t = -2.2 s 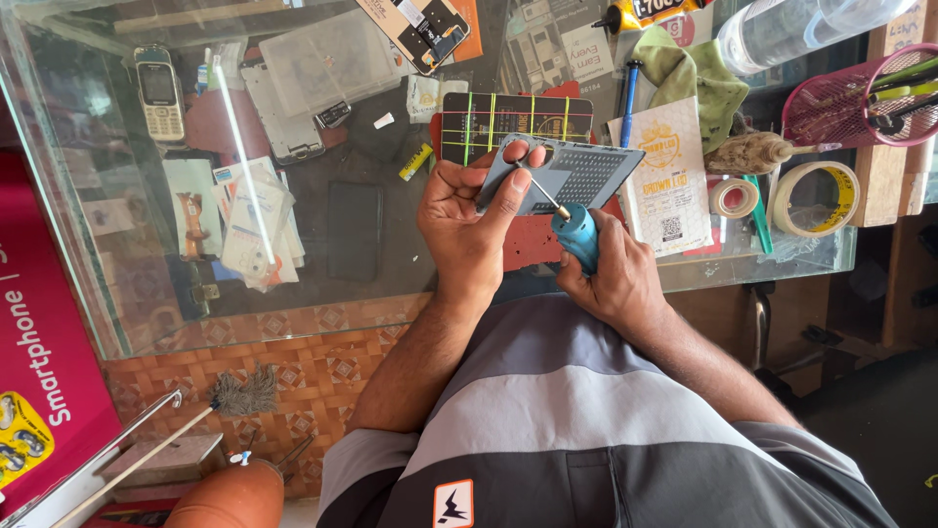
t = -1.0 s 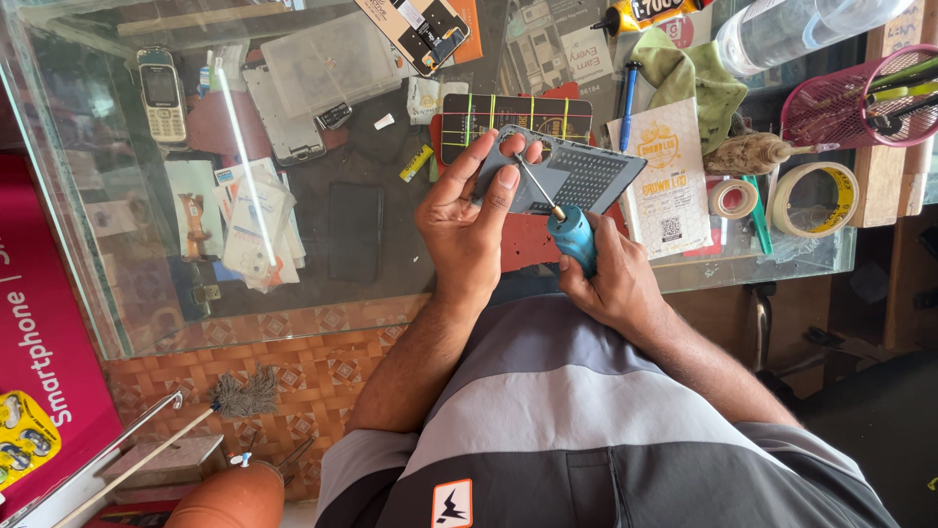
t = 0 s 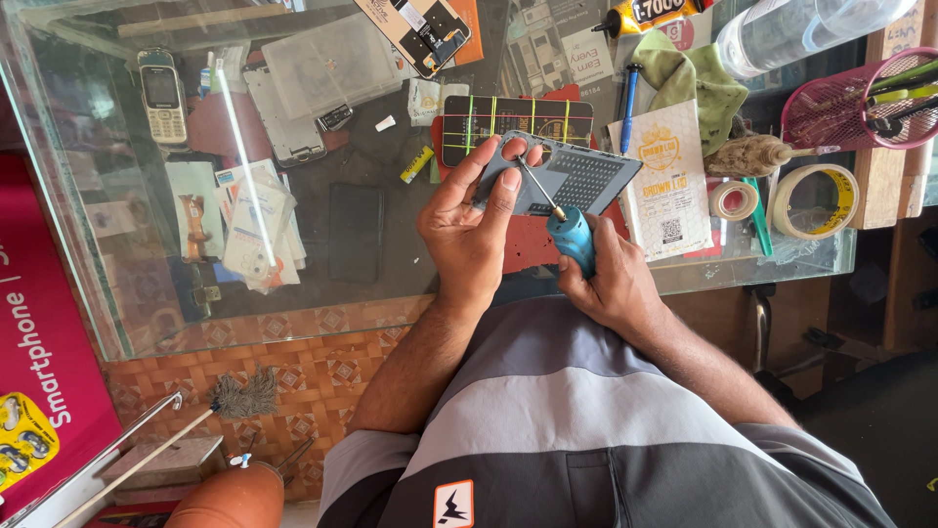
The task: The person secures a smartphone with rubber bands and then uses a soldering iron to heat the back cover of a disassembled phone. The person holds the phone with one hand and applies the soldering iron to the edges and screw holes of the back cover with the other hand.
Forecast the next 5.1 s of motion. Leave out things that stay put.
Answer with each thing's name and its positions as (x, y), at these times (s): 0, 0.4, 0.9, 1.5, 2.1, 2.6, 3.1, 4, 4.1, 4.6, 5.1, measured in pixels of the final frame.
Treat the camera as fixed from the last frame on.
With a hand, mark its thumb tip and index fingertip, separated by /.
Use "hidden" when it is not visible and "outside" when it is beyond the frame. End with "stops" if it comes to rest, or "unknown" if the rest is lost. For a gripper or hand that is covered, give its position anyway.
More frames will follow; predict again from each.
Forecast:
gray phone back cover: (558, 177) (561, 146) (554, 167) (556, 152) (558, 185) (561, 198) (560, 194) (570, 190) (573, 190) (578, 196) (581, 187)
left hand: (511, 178)/(498, 138) (510, 177)/(497, 172) (504, 176)/(507, 133) (495, 175)/(494, 140) (501, 176)/(519, 147) (510, 181)/(527, 166) (516, 185)/(530, 161) (524, 189)/(534, 162) (525, 189)/(535, 162) (537, 195)/(542, 171) (537, 197)/(539, 168)

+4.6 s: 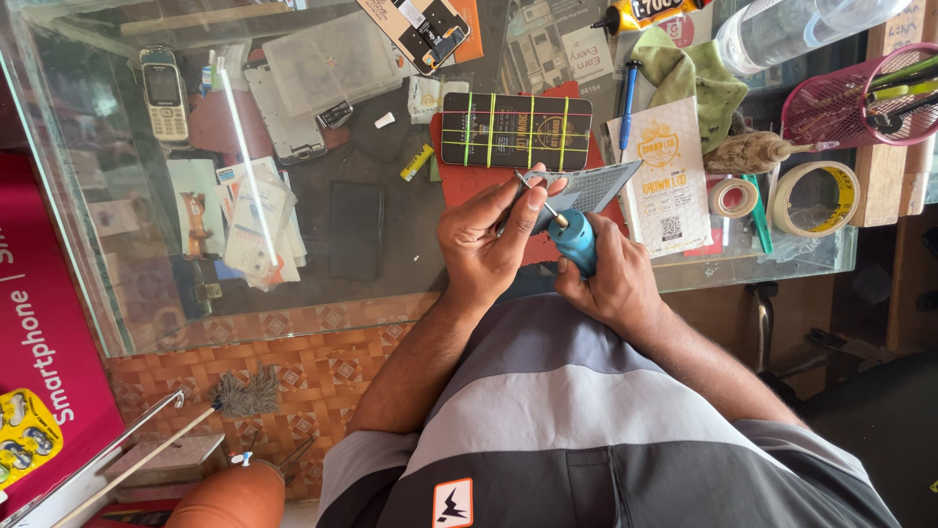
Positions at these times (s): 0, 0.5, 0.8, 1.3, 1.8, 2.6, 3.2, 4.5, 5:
gray phone back cover: (576, 195) (579, 186) (579, 184) (575, 183) (569, 185) (569, 182) (565, 180) (559, 187) (560, 187)
left hand: (536, 194)/(541, 171) (536, 196)/(538, 167) (538, 200)/(539, 169) (537, 199)/(535, 164) (523, 189)/(523, 156) (520, 189)/(518, 156) (513, 187)/(513, 155) (519, 185)/(522, 159) (521, 187)/(525, 158)
right hand: (564, 259)/(586, 216) (558, 262)/(581, 219) (561, 259)/(582, 217) (557, 262)/(578, 217) (558, 263)/(578, 221) (557, 265)/(576, 223) (553, 268)/(566, 225) (557, 262)/(574, 217) (557, 262)/(572, 219)

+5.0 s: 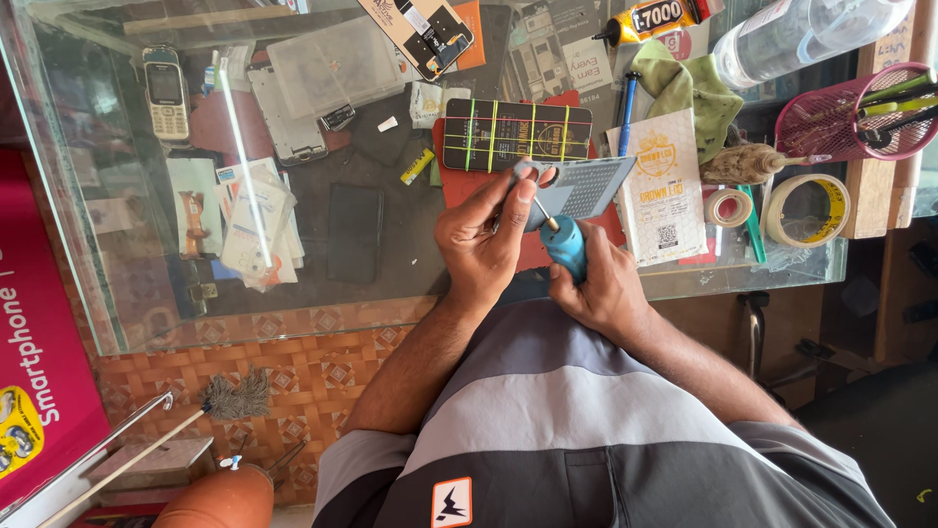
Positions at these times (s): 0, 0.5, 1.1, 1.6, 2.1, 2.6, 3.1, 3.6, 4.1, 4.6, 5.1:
gray phone back cover: (564, 191) (555, 166) (570, 167) (581, 171) (577, 175) (577, 167) (573, 162) (575, 169) (564, 167) stops
left hand: (525, 190)/(530, 162) (490, 174)/(490, 139) (504, 180)/(517, 152) (515, 185)/(514, 151) (514, 185)/(518, 167) (515, 187)/(512, 182) (518, 189)/(514, 188) (519, 187)/(514, 188) (516, 185)/(509, 193) (511, 184)/(510, 179) (494, 182)/(499, 159)

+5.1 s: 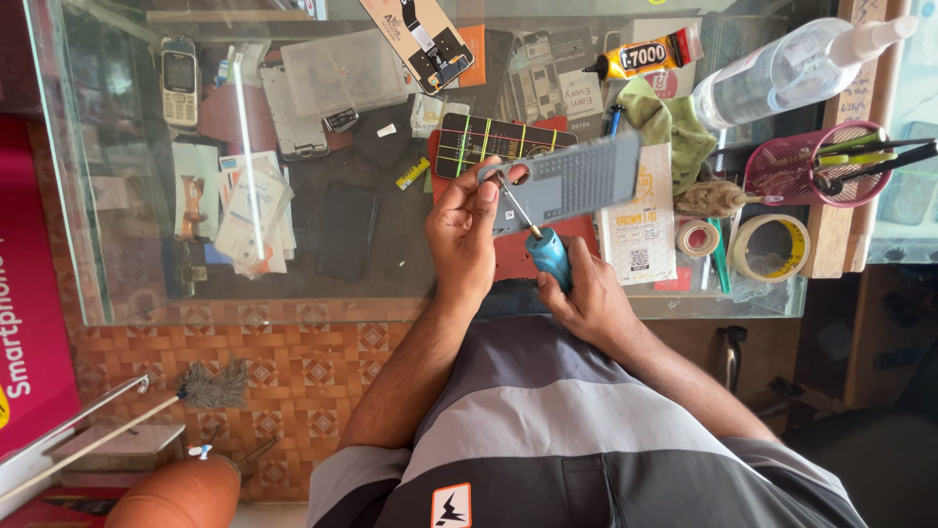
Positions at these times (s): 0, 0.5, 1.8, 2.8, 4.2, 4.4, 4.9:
gray phone back cover: (560, 185) (567, 167) (539, 201) (528, 249) (520, 242) stops
blue-handled soldering tool: (548, 252) (549, 250) (580, 245) (572, 265) (557, 278) (571, 275) (562, 281)
left hand: (490, 185)/(497, 165) (503, 187)/(507, 151) (492, 186)/(497, 165) (506, 230)/(511, 194) (496, 249)/(480, 243) (447, 202)/(459, 191) (496, 252)/(492, 234)
right hand: (545, 278)/(557, 248) (547, 273)/(560, 241) (578, 270)/(587, 234) (574, 292)/(563, 239) (546, 280)/(544, 269) (561, 278)/(561, 274) (549, 284)/(547, 279)

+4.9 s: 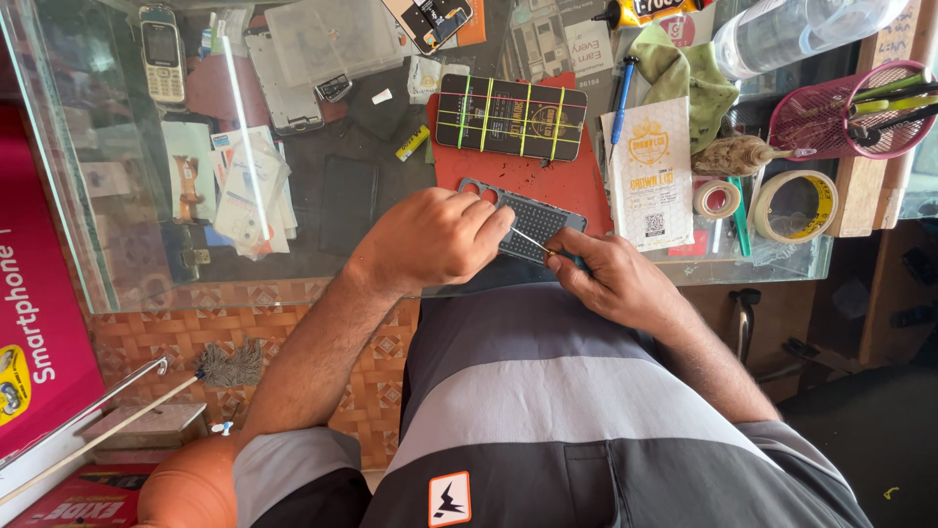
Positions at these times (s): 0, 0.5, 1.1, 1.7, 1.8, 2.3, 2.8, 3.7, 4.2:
gray phone back cover: (523, 223) (523, 223) (523, 223) (509, 220) (508, 219) (519, 209) (516, 199) (511, 208) (508, 217)
blue-handled soldering tool: (567, 260) (559, 263) (586, 258) (597, 221) (591, 216) (580, 213) (580, 214) (560, 229) (562, 226)
left hand: (496, 232)/(491, 214) (485, 231)/(464, 236) (294, 137)/(293, 126) (498, 224)/(428, 175) (503, 239)/(430, 180) (483, 233)/(469, 192) (472, 206)/(462, 186) (489, 179)/(473, 149) (492, 182)/(488, 156)
right hand: (553, 264)/(551, 258) (549, 268)/(544, 257) (580, 264)/(577, 260) (592, 244)/(598, 185) (586, 238)/(586, 186) (580, 232)/(578, 182) (577, 236)/(579, 181) (562, 252)/(568, 191) (564, 251)/(573, 191)

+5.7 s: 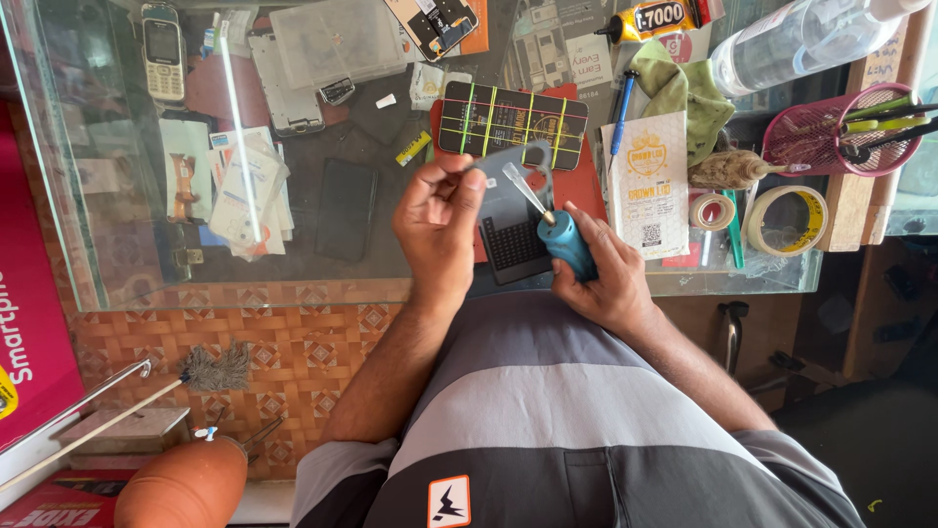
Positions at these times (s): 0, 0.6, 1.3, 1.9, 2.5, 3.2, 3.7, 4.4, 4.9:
gray phone back cover: (513, 211) (512, 192) (527, 211) stops
blue-handled soldering tool: (561, 238) (576, 220) (572, 231) stops
left hand: (475, 181)/(465, 162) (450, 191)/(436, 152) (491, 196)/(488, 151) (502, 200)/(502, 180) (501, 200)/(505, 178) (498, 197)/(498, 170) (499, 196)/(499, 172) (490, 200)/(500, 166) (506, 194)/(504, 183)

